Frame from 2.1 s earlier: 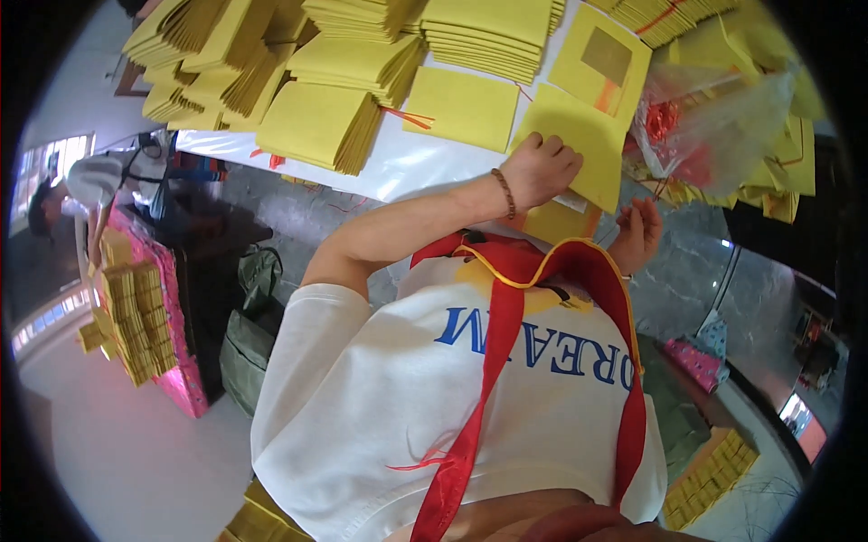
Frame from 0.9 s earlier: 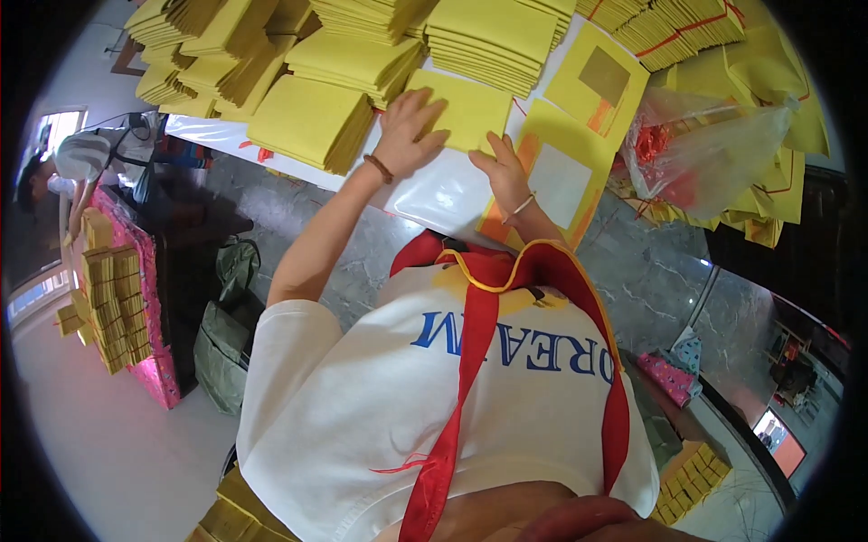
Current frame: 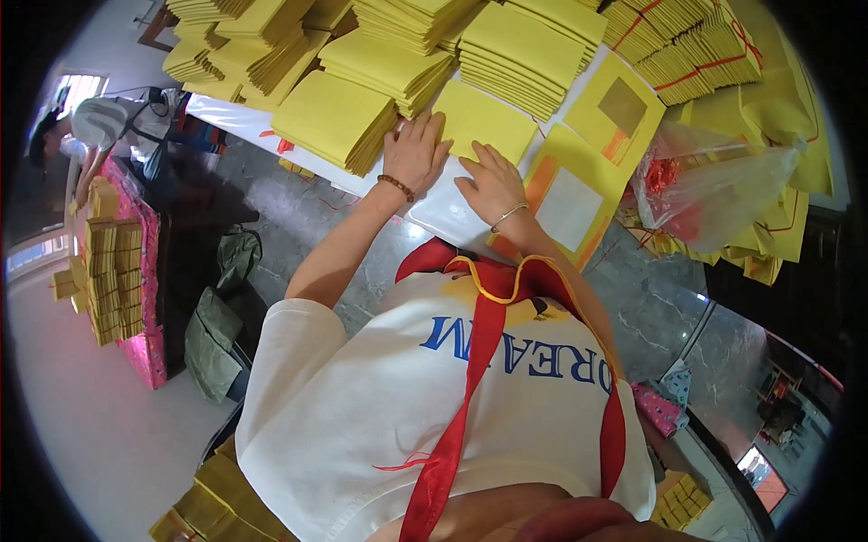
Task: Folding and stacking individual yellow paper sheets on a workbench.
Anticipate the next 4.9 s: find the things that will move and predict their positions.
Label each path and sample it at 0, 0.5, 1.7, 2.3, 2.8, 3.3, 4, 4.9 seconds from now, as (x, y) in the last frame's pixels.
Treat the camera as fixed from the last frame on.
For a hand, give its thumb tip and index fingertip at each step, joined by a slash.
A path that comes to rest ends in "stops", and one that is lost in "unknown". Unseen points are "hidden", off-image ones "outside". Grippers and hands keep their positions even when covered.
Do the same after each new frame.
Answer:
small stack of folded yellow papers: (484, 125) (484, 125) (478, 128) (473, 128) (479, 134) (488, 143) (476, 138) (481, 122)
left hand: (446, 144)/(438, 118) (434, 183)/(428, 159) (441, 131)/(422, 115) (442, 129)/(422, 112) (450, 142)/(444, 70) (478, 177)/(456, 101) (466, 138)/(466, 127) (463, 132)/(469, 134)
right hand: (459, 181)/(463, 160) (459, 187)/(464, 163) (464, 192)/(465, 174) (464, 187)/(463, 173) (510, 146)/(546, 108) (497, 154)/(521, 114) (515, 173)/(532, 149) (467, 190)/(485, 149)

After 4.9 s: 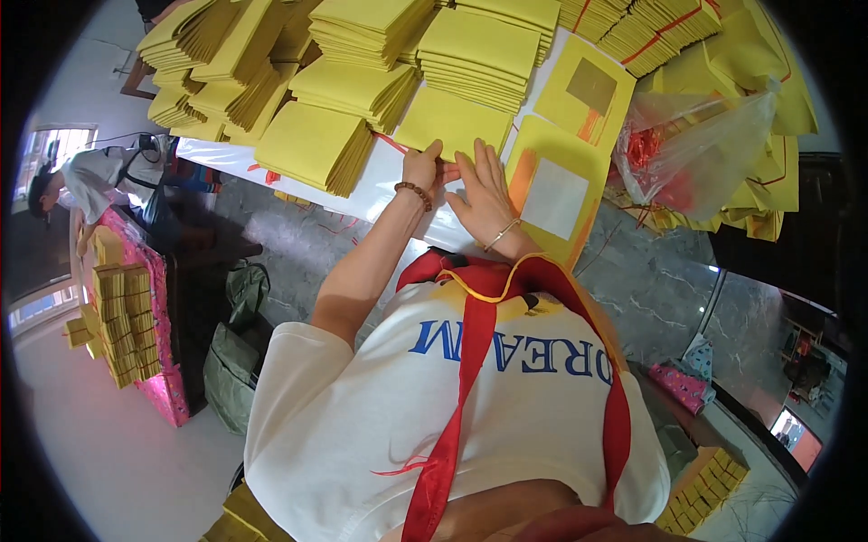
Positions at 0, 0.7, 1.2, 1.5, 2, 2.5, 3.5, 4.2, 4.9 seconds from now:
left hand: (439, 139)/(445, 140) (442, 150)/(440, 149) (397, 170)/(393, 158) (416, 184)/(413, 162) (386, 172)/(382, 151) (405, 153)/(400, 128) (422, 154)/(426, 130) (474, 172)/(478, 154) (495, 199)/(483, 171)
right hand: (449, 194)/(459, 151) (455, 187)/(455, 156) (456, 191)/(457, 152) (461, 179)/(458, 154) (464, 166)/(454, 152) (464, 167)/(457, 155) (463, 169)/(459, 158) (605, 210)/(614, 196) (566, 219)/(578, 200)

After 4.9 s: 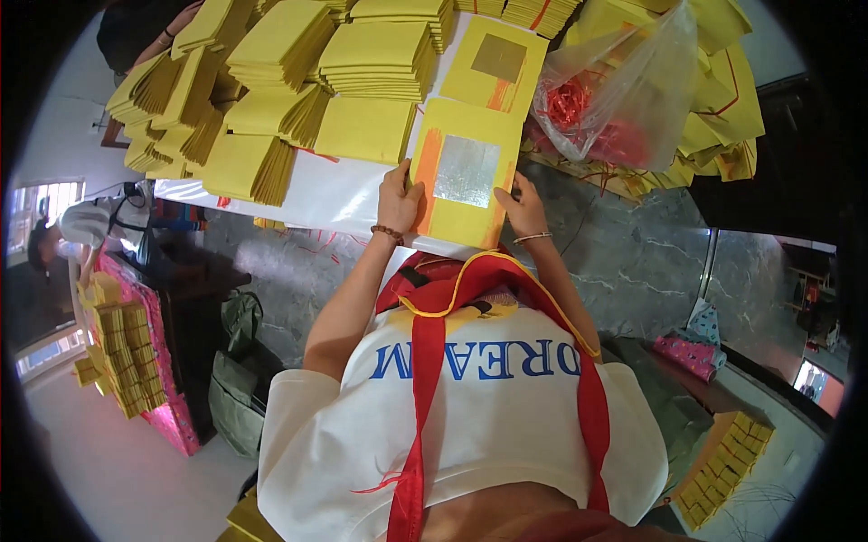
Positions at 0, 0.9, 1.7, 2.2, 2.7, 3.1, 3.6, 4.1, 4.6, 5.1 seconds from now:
left hand: (420, 186)/(405, 162) (428, 180)/(406, 157) (438, 205)/(415, 158) (426, 204)/(416, 167) (423, 209)/(420, 174) (431, 231)/(444, 209) (436, 201)/(435, 197) (436, 195)/(436, 195) stops
right hand: (497, 191)/(508, 170) (486, 190)/(516, 156) (498, 195)/(517, 163) (497, 195)/(514, 164) (511, 201)/(521, 178) (500, 204)/(496, 194) (513, 210)/(501, 202) (510, 208)/(502, 198) (512, 206)/(507, 192) (503, 215)/(506, 193)

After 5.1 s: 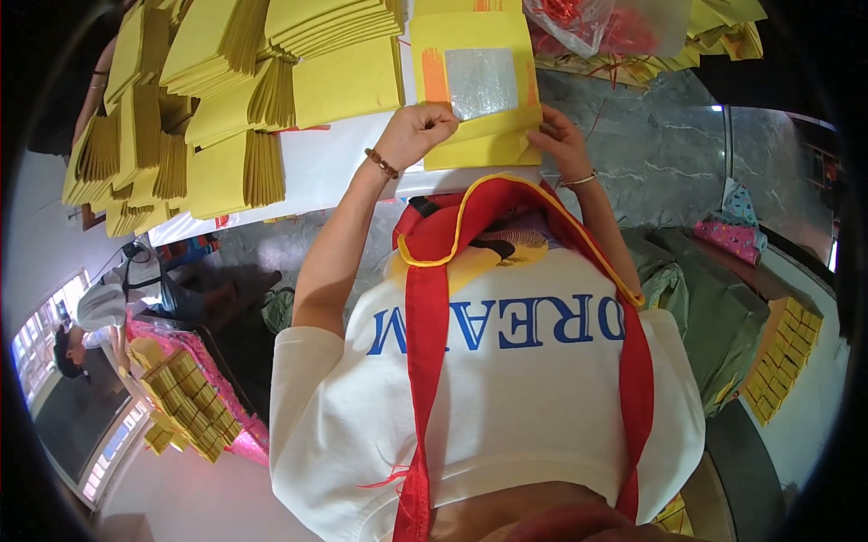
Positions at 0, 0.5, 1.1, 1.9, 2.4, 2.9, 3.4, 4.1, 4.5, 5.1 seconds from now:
left hand: (451, 126)/(449, 132) (448, 127)/(448, 131) (462, 140)/(464, 131) (472, 152)/(492, 125) (472, 165)/(493, 130) (465, 156)/(481, 135) (459, 144)/(457, 135) (469, 166)/(470, 138) stops
right hand: (533, 131)/(528, 106) (535, 135)/(530, 105) (533, 138)/(526, 114) (524, 141)/(520, 108) (537, 155)/(538, 126) (550, 144)/(542, 122) (539, 131)/(534, 115) (543, 121)/(536, 107) (553, 127)/(542, 113) (527, 129)/(536, 99)

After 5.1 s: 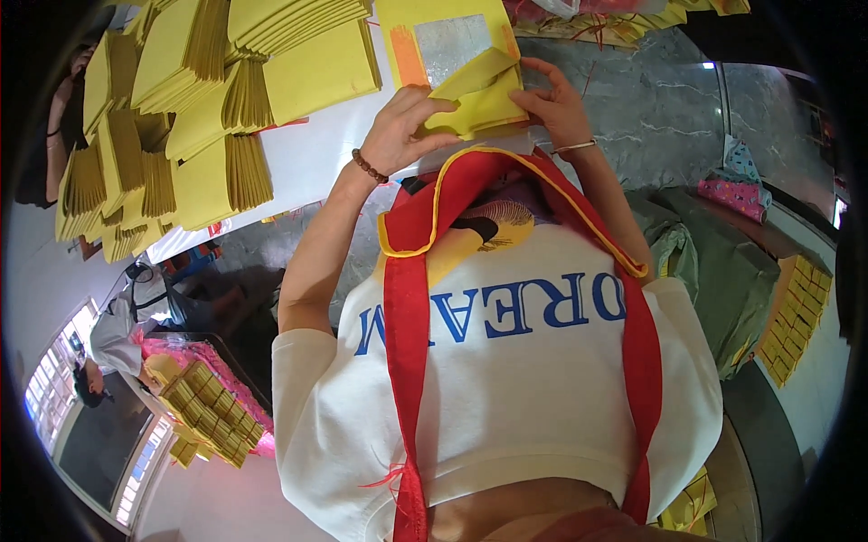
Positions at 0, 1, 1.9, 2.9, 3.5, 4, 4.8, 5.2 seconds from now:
yellow foil paper bundle: (454, 57) (456, 56) (457, 56) (460, 81) (454, 78) (453, 76) (451, 76) (444, 72)
left hand: (454, 138)/(450, 110) (438, 111)/(439, 103) (425, 121)/(407, 76) (414, 119)/(414, 112) (411, 101)/(386, 78) (402, 91)/(378, 59) (477, 110)/(465, 61) (468, 125)/(463, 76)
right hand: (513, 96)/(519, 65) (515, 79)/(518, 60) (499, 74)/(491, 52) (519, 87)/(509, 77) (502, 91)/(502, 62) (501, 87)/(501, 61) (458, 96)/(457, 52) (462, 87)/(461, 44)

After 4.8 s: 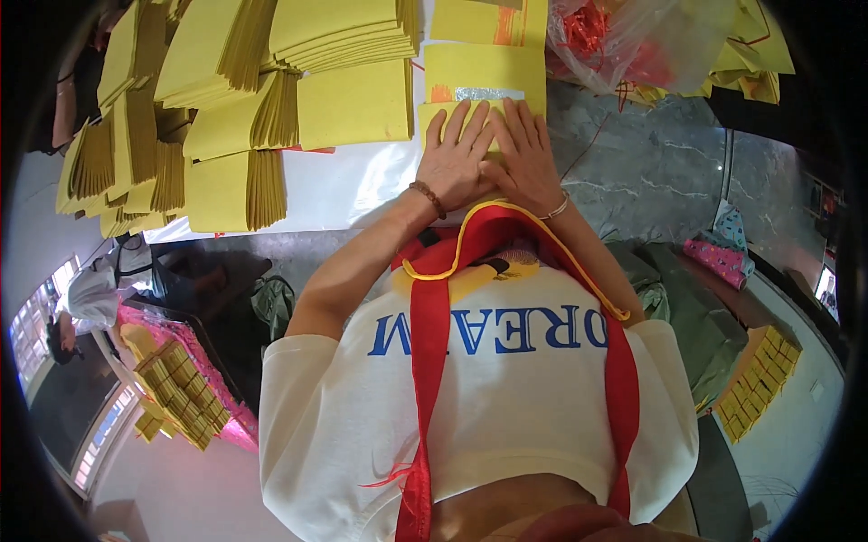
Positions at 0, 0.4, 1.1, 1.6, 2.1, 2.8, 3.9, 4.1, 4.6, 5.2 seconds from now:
yellow foil paper bundle: (481, 138) (476, 132) (377, 99) (360, 96) (359, 94) stops
left hand: (497, 172)/(497, 124) (486, 187)/(493, 143) (360, 128)/(373, 92) (352, 126)/(366, 94) (360, 139)/(364, 92) (425, 169)/(436, 136) (467, 173)/(465, 168) (462, 163)/(461, 162) (461, 169)/(460, 170) (465, 184)/(471, 167)
right hand: (484, 160)/(493, 116) (488, 148)/(498, 105) (592, 123)/(580, 104) (558, 135)/(552, 117) (381, 114)/(381, 79) (541, 145)/(541, 127) (535, 149)/(526, 141) (531, 165)/(527, 147) stops

